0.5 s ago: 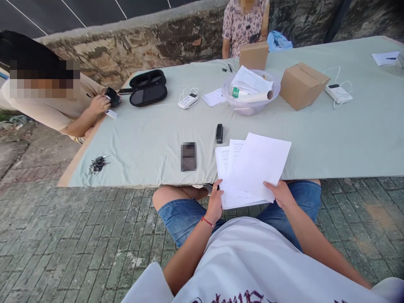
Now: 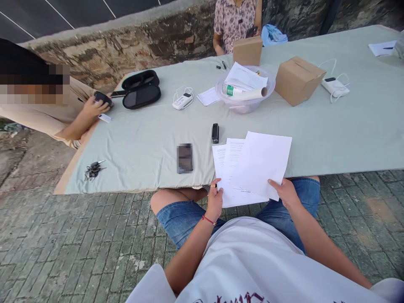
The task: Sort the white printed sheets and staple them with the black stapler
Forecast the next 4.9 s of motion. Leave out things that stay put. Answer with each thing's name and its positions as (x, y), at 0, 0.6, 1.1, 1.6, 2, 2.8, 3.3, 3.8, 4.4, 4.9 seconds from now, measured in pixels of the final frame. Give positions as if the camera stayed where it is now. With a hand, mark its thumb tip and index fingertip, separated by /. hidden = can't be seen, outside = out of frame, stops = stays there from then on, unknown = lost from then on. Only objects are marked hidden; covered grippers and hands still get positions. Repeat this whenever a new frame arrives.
stack of white printed sheets: (251, 170) (248, 171) (246, 173) (250, 170) (243, 173) (244, 175) stops
left hand: (224, 189)/(220, 179) (222, 186)/(220, 178) (220, 184)/(222, 184) (223, 187)/(214, 180) (221, 184)/(225, 189) (228, 189)/(227, 191) (224, 184)/(225, 190) (228, 187)/(226, 191) (223, 183)/(221, 185) (217, 183)/(216, 184)
right hand: (269, 180)/(269, 178) (267, 182)/(266, 180) (265, 184)/(263, 180) (274, 179)/(275, 174) (261, 183)/(259, 182) (268, 179)/(267, 181) (267, 181)/(268, 184) (267, 181)/(270, 187) (269, 180)/(267, 181) (265, 181)/(262, 184)

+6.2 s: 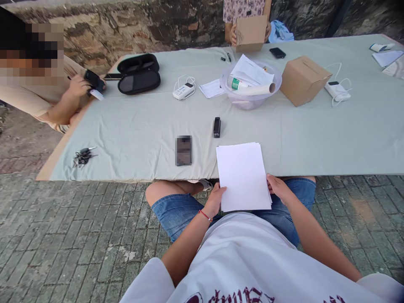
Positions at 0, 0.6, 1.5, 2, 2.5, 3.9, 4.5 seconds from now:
stack of white printed sheets: (243, 176) (249, 123) (249, 131) (245, 169) (251, 182) (253, 188) (253, 187)
left hand: (227, 186)/(225, 184) (225, 146)/(220, 134) (234, 138)/(234, 135) (235, 171)/(237, 169) (237, 177)/(243, 178) (240, 177)/(244, 180) (236, 175)/(241, 178)
right hand: (266, 175)/(261, 181) (274, 144)/(269, 137) (261, 139)/(258, 129) (263, 172)/(258, 169) (271, 180)/(266, 183) (236, 151)/(235, 156) (231, 152)/(227, 153)

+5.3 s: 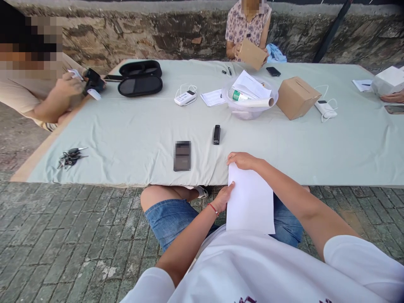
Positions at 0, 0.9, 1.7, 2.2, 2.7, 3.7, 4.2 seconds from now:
left hand: (236, 181)/(240, 187) (235, 184)/(239, 190) (236, 191)/(239, 192) (236, 190)/(239, 193) (229, 186)/(232, 189) (226, 165)/(224, 170) (225, 164)/(225, 169)
right hand: (236, 163)/(226, 165) (232, 162)/(234, 165) (237, 160)/(232, 158) (238, 161)/(234, 162) (277, 180)/(270, 183) (264, 190)/(258, 189) (264, 187)/(259, 186)

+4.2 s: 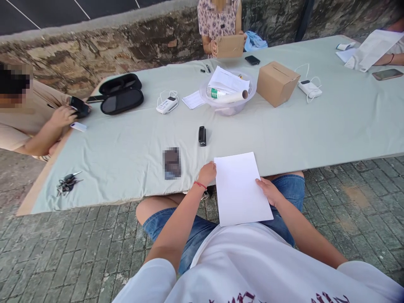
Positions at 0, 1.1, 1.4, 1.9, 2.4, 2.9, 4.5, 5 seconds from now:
stack of white printed sheets: (242, 189) (238, 183) (235, 181) (236, 182) (235, 182) (235, 181) (225, 171) (218, 171)
right hand: (255, 179)/(250, 179) (253, 176)/(247, 175) (253, 176)/(247, 174) (253, 176)/(247, 176) (254, 177)/(248, 178) (253, 181)/(253, 188) (211, 149)/(212, 153) (206, 143)/(208, 145)

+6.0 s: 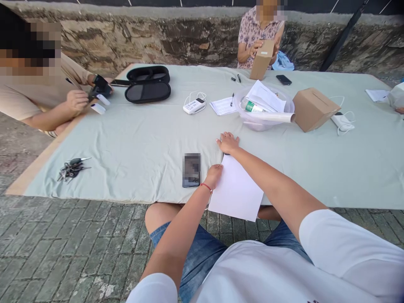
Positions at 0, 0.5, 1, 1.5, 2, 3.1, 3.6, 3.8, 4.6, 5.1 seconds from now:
stack of white printed sheets: (237, 189) (238, 189) (257, 205) (262, 205) (262, 199) (262, 196) (266, 197) (269, 196) (263, 197) (266, 197)
left hand: (223, 166)/(221, 171) (224, 167)/(222, 172) (236, 186)/(236, 192) (240, 187)/(241, 189) unknown
right hand: (218, 139)/(220, 136) (219, 140)/(220, 137) (297, 208)/(289, 212) (280, 217)/(272, 212) (281, 211)/(275, 206) (281, 208)/(277, 204) (289, 208)/(284, 205) (295, 207)/(290, 203) (288, 209)/(289, 208) (290, 210)/(288, 210)

